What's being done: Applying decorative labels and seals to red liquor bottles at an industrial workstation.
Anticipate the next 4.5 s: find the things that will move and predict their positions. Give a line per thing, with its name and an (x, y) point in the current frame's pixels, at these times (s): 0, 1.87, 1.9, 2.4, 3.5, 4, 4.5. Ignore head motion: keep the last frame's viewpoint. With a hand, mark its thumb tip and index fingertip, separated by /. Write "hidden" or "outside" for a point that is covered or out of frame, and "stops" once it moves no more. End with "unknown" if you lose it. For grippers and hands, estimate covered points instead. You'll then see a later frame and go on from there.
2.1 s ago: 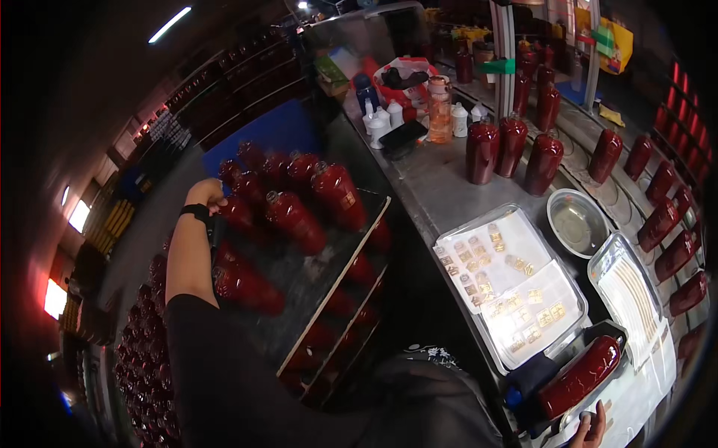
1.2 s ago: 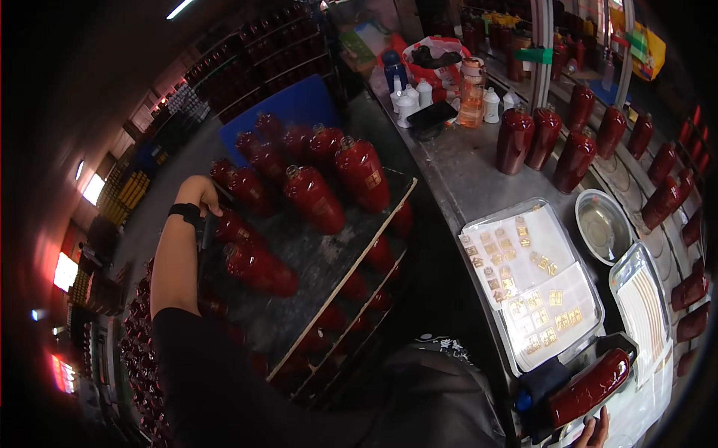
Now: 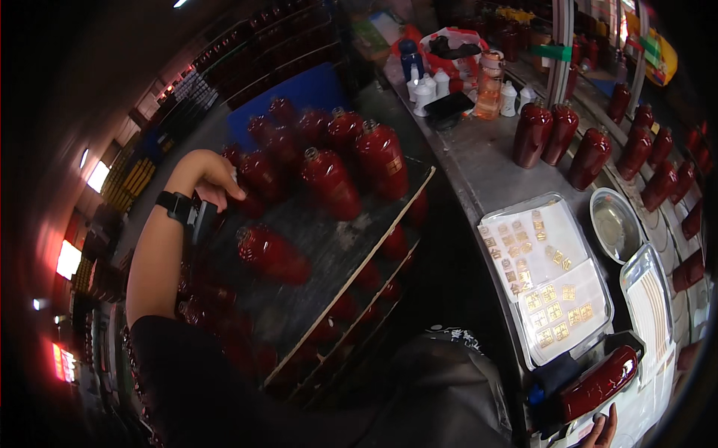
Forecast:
red liquor bottle: (331, 184) (331, 187) (331, 186) (289, 167) (301, 176) stops
left hand: (239, 197)/(226, 197) (321, 157)/(308, 149) (319, 156)/(307, 148) (276, 145)/(266, 138) (298, 108)/(287, 103) (294, 106)/(283, 106) (348, 110)/(339, 115)

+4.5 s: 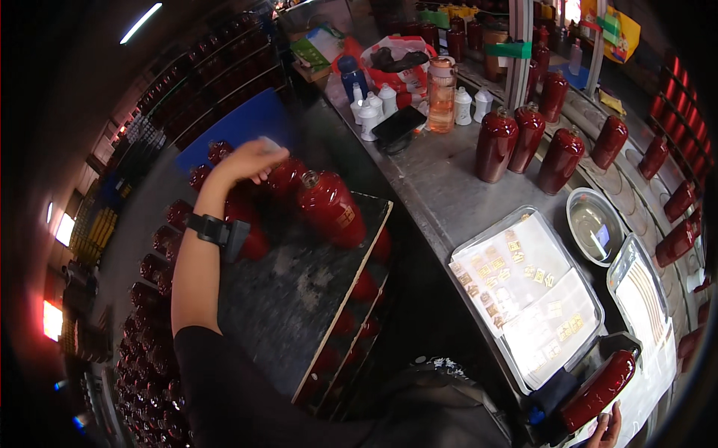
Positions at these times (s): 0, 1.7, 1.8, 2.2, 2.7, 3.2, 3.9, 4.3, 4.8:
red liquor bottle: (332, 208) (298, 205) (291, 206) (266, 206) (261, 202) (270, 204) (290, 210) stops
left hand: (286, 153)/(277, 158) (288, 164)/(270, 166) (280, 165)/(263, 165) (252, 171)/(239, 169) (240, 167)/(227, 160) (364, 166)/(360, 141) (591, 404)/(607, 350) (590, 407)/(606, 352) (536, 288)/(536, 272)
right hand: (604, 415)/(614, 406) (601, 422)/(610, 414) (601, 422)/(609, 415) (597, 423)/(604, 417) (595, 428)/(605, 417) (588, 428)/(601, 417) (578, 414)/(595, 404) stops

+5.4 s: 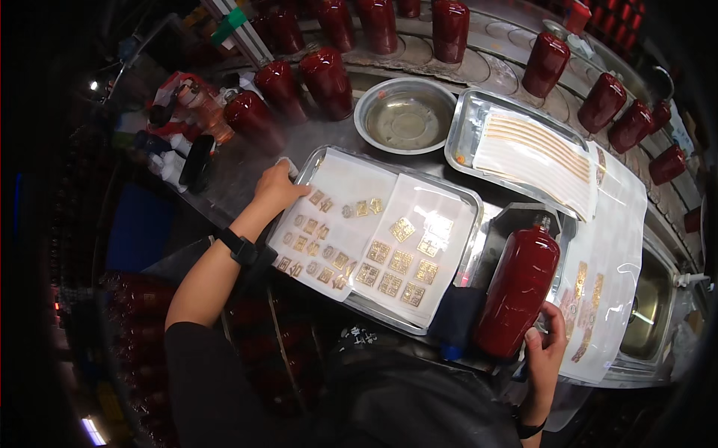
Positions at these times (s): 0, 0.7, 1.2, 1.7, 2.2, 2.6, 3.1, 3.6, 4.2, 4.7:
gold character decal: hidden hidden (526, 294) (521, 275) stops
left hand: (309, 191)/(292, 176) (353, 218)/(363, 199) (524, 257)/(552, 239) (530, 237)/(527, 215) (527, 298)/(510, 253) (527, 298)/(508, 243) (524, 294)/(506, 237) (520, 288)/(501, 233) (522, 278)/(503, 228) (523, 274)/(504, 225)
right hand: (528, 328)/(542, 302) (526, 323)/(539, 296) (533, 304)/(551, 274) (522, 301)/(552, 270) (539, 254)/(550, 238) (540, 255)/(548, 240) (548, 259)/(554, 237) (535, 275)/(555, 242) (540, 258)/(552, 239) (541, 255)/(550, 239)

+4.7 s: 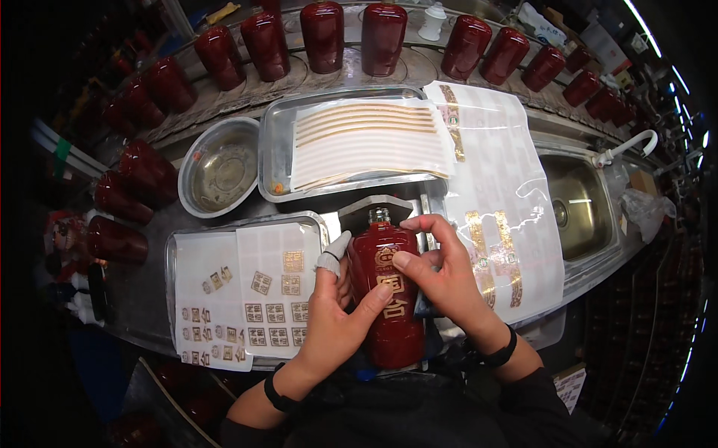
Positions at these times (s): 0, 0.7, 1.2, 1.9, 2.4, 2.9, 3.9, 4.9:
left hand: (384, 284)/(348, 237) (374, 252)/(359, 227) (376, 253)/(359, 224) (374, 252)/(360, 224) (369, 252)/(359, 229) (373, 246)/(359, 236) (384, 269)/(362, 238) (389, 297)/(353, 242)
right hand: (395, 255)/(406, 226) (399, 244)/(405, 227) (395, 257)/(405, 229) (395, 256)/(405, 228) (407, 250)/(408, 224) (400, 250)/(406, 226) (399, 277)/(413, 223) (400, 302)/(424, 231)

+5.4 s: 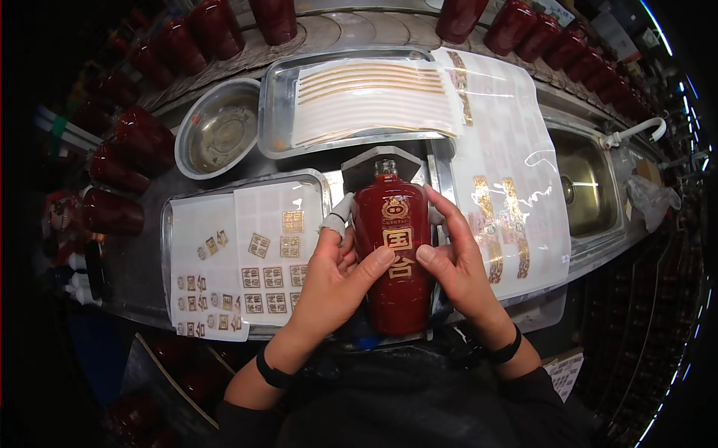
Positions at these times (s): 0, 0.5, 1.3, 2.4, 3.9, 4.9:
left hand: (389, 251)/(357, 199) (390, 247)/(360, 203) (391, 236)/(356, 192) (385, 204)/(370, 193) (384, 204)/(364, 186) (387, 207)/(363, 189)
right hand: (416, 253)/(430, 190) (410, 254)/(429, 189) (409, 233)/(426, 186) (403, 206)/(422, 190) (406, 207)/(423, 189) (412, 211)/(423, 183)

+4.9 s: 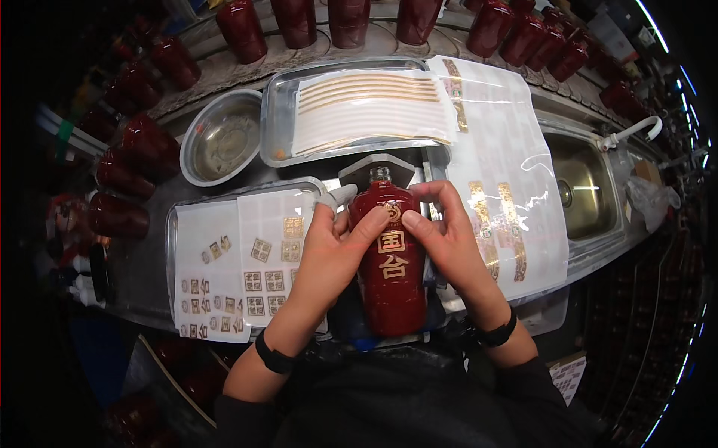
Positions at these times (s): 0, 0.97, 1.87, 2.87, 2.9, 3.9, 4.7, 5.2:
dark squeegee: hidden hidden hidden hidden hidden hidden (465, 232) (424, 248)
left hand: (380, 211)/(358, 195) (384, 241)/(353, 201) (391, 268)/(352, 214) unknown
right hand: (405, 215)/(417, 188) (401, 238)/(417, 189) (400, 265)/(424, 197) (403, 256)/(423, 195) (403, 256)/(423, 195) (405, 237)/(421, 189) (472, 177)/(452, 174) (416, 248)/(422, 219)

